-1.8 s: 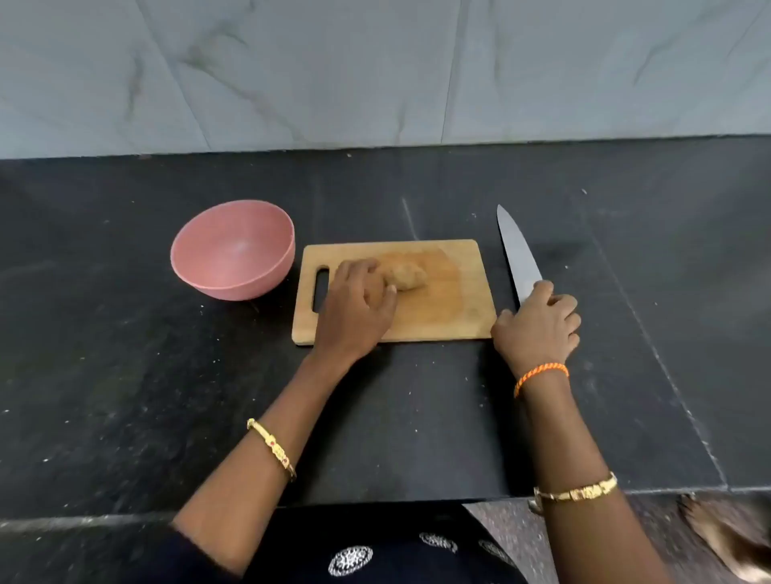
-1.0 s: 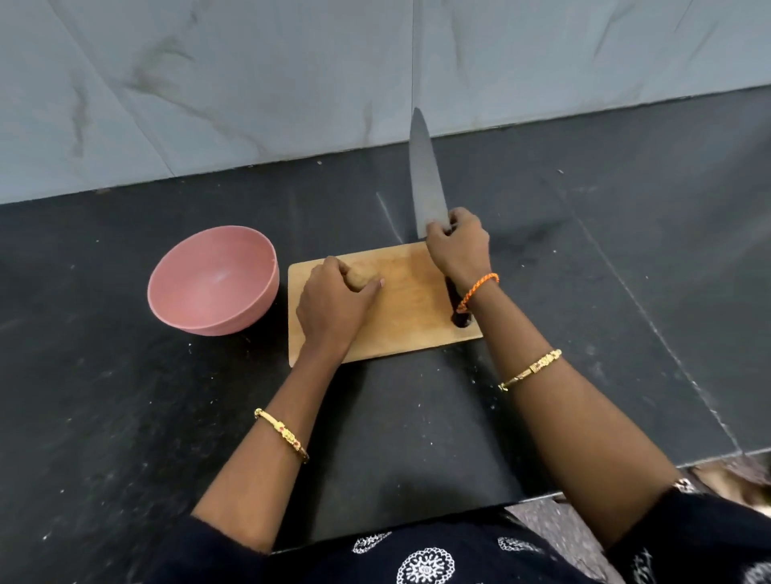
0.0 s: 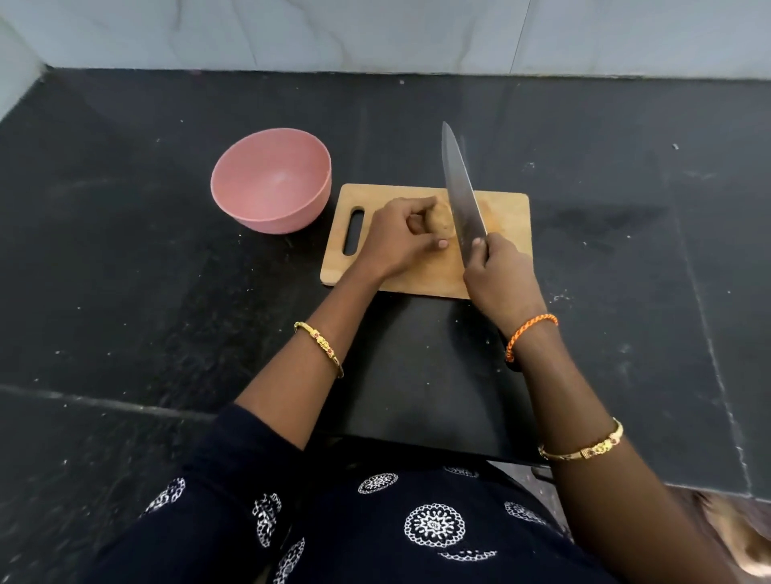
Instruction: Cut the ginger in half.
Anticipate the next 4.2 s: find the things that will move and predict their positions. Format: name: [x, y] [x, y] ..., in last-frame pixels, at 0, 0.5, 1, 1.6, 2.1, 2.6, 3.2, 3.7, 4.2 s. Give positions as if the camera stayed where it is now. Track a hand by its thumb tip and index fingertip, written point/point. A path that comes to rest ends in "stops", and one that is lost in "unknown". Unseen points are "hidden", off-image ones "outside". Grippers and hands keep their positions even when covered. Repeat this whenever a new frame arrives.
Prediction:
large kitchen knife with black handle: [469, 225] [472, 235] [478, 244] [465, 244] [460, 243] [449, 227] [453, 266] [474, 280] [490, 222]
piece of ginger: [438, 220] [443, 224] [451, 238] [440, 232] [440, 232] [438, 231] [439, 231] [450, 231] [450, 231]
ginger half with pale cut face: hidden hidden hidden hidden hidden hidden hidden [421, 223] [431, 237]
left hand: [447, 241]/[428, 197] [453, 246]/[437, 202] [456, 263]/[446, 218] [448, 254]/[438, 207] [445, 254]/[438, 210] [439, 252]/[437, 211] [443, 248]/[441, 206] [423, 250]/[421, 206] [425, 254]/[413, 211]
right hand: [481, 236]/[478, 261] [483, 247]/[478, 269] [489, 259]/[481, 283] [470, 259]/[466, 283] [457, 267]/[456, 279] [440, 252]/[444, 253] [455, 309]/[459, 304] [483, 299]/[482, 326] [500, 238]/[499, 263]

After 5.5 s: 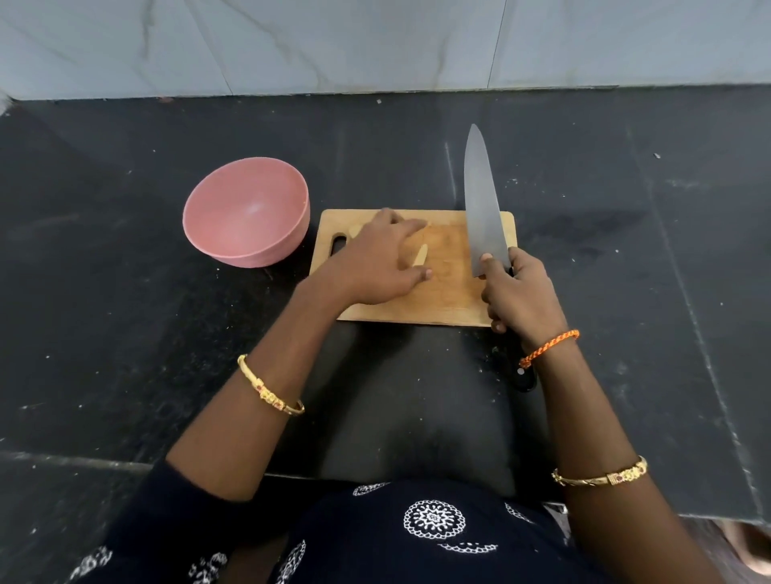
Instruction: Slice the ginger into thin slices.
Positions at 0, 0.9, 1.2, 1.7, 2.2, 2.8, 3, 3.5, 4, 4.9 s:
large kitchen knife with black handle: [487, 234] [488, 272] [481, 254] [477, 248] [473, 266] [490, 257] [482, 247] [472, 242] [477, 289] [471, 248]
piece of ginger: [417, 255] [434, 253] [448, 259] stops
left hand: [428, 266]/[425, 223] [440, 273]/[440, 226] [462, 282]/[448, 237] [465, 278]/[450, 233] [465, 276]/[451, 233] [467, 280]/[446, 240] stops
right hand: [487, 252]/[483, 272] [498, 283]/[488, 312] [491, 264]/[482, 289] [481, 261]/[478, 275] [478, 301]/[481, 299] [501, 271]/[499, 298] [493, 259]/[489, 280] [470, 265]/[476, 269] [490, 330]/[493, 330] [478, 264]/[476, 276]

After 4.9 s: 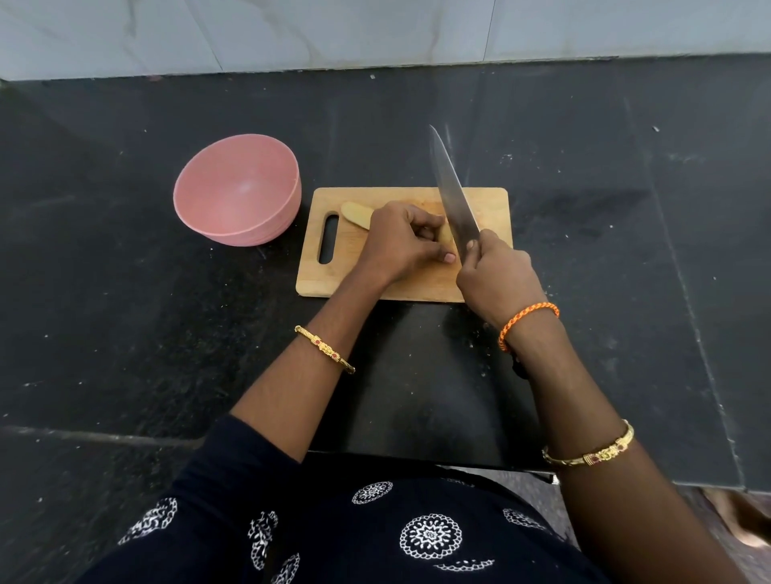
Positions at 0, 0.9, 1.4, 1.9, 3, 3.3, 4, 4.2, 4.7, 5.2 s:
large kitchen knife with black handle: [463, 224] [478, 281] [472, 246] [470, 243] [464, 245] [468, 278] [464, 253] [477, 265] [505, 289] [470, 248]
thin ginger slices: hidden hidden hidden hidden hidden hidden [433, 192] [439, 193] [470, 217] [470, 217]
right hand: [469, 239]/[468, 253] [489, 308]/[491, 327] [483, 265]/[486, 288] [477, 261]/[477, 280] [471, 277]/[473, 277] [475, 319]/[478, 321] [471, 273]/[471, 286] [486, 287]/[487, 308] [515, 316]/[516, 345] [478, 269]/[478, 289]

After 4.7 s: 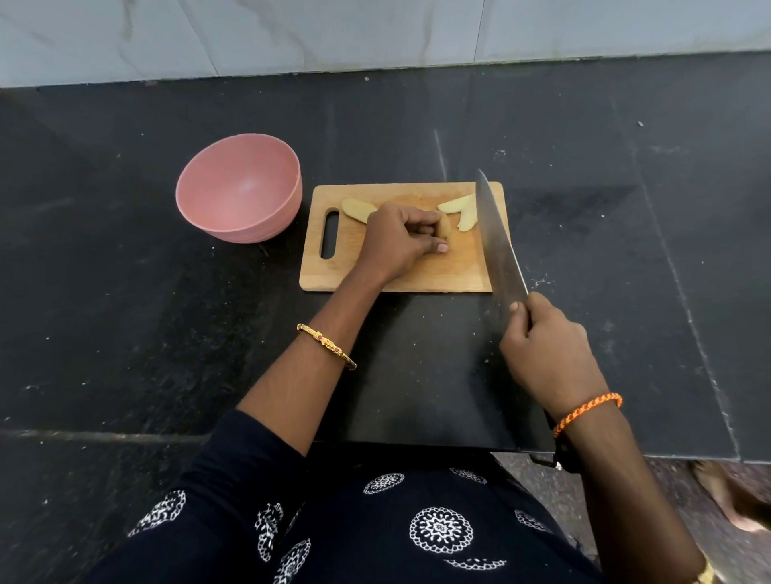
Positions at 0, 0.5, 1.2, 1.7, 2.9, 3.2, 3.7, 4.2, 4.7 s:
large kitchen knife with black handle: [506, 275] [470, 237] [450, 208] [466, 261] [457, 225] [454, 220] [475, 274] [481, 276] [472, 266]
right hand: [516, 301]/[519, 328] [479, 257]/[479, 277] [453, 235]/[459, 233] [474, 292]/[478, 300] [466, 246]/[469, 253] [460, 242]/[462, 247] [487, 298]/[490, 318] [492, 292]/[491, 313] [482, 283]/[485, 312]

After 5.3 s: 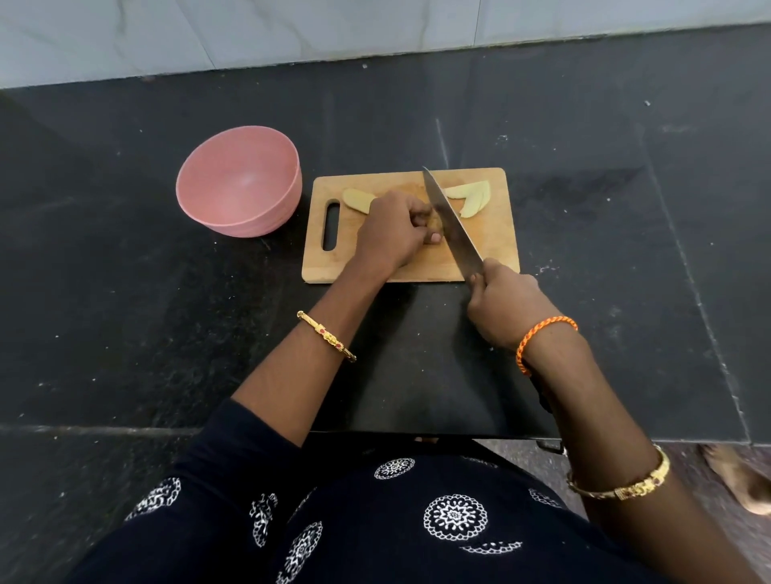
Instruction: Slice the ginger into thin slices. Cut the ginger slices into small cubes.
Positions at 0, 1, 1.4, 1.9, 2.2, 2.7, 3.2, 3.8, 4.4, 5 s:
large kitchen knife with black handle: [464, 249] [458, 240] [469, 274] [462, 263] [459, 258] [455, 255] [455, 255] [512, 298] [508, 296] [527, 282]
piece of ginger: [434, 223] [432, 222] [432, 223] [429, 224] [428, 224] [428, 222] [427, 224] [426, 225] [443, 201] [447, 213]
left hand: [439, 228]/[431, 204] [439, 235]/[424, 207] [438, 232]/[423, 206] [438, 236]/[422, 208] [435, 236]/[421, 209] [432, 237]/[417, 205] [435, 238]/[413, 204] [433, 238]/[418, 183] [467, 209]/[458, 185] [434, 169]/[433, 179]
right hand: [470, 276]/[471, 281] [462, 268]/[465, 269] [477, 306]/[481, 314] [473, 288]/[474, 306] [469, 287]/[472, 295] [468, 293]/[470, 288] [466, 298]/[467, 289] [528, 326]/[538, 358] [525, 320]/[541, 329] [560, 336]/[562, 342]

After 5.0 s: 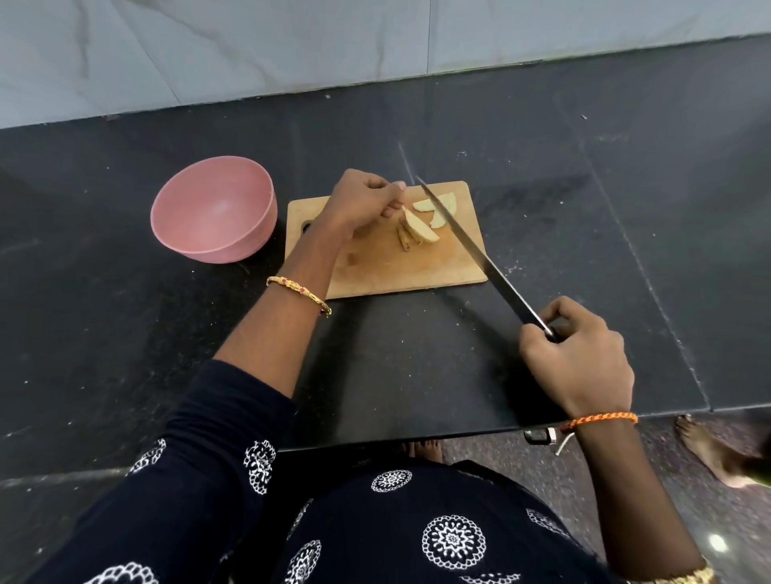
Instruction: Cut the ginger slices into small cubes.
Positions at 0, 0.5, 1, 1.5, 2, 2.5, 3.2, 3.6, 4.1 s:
large kitchen knife with black handle: [498, 281] [460, 218] [470, 188] [474, 197] [478, 198] [439, 265] [462, 262] [449, 257] [469, 248]
piece of ginger: [418, 225] [418, 224] [415, 210] [419, 226] [424, 228] [357, 221] [414, 239] stops
left hand: [403, 185]/[403, 195] [425, 234]/[429, 214] [423, 223]/[433, 211] [414, 227]/[427, 218] [423, 232]/[436, 215] [363, 225]/[364, 204] [405, 240]/[405, 220] [403, 238]/[399, 218] [423, 238]/[412, 220]
right hand: [533, 327]/[536, 333] [478, 236]/[482, 256] [485, 211]/[489, 233] [484, 221]/[480, 240] [488, 221]/[482, 239] [456, 278]/[461, 295] [481, 275]/[481, 288] [464, 267]/[465, 290] [483, 261]/[485, 288]

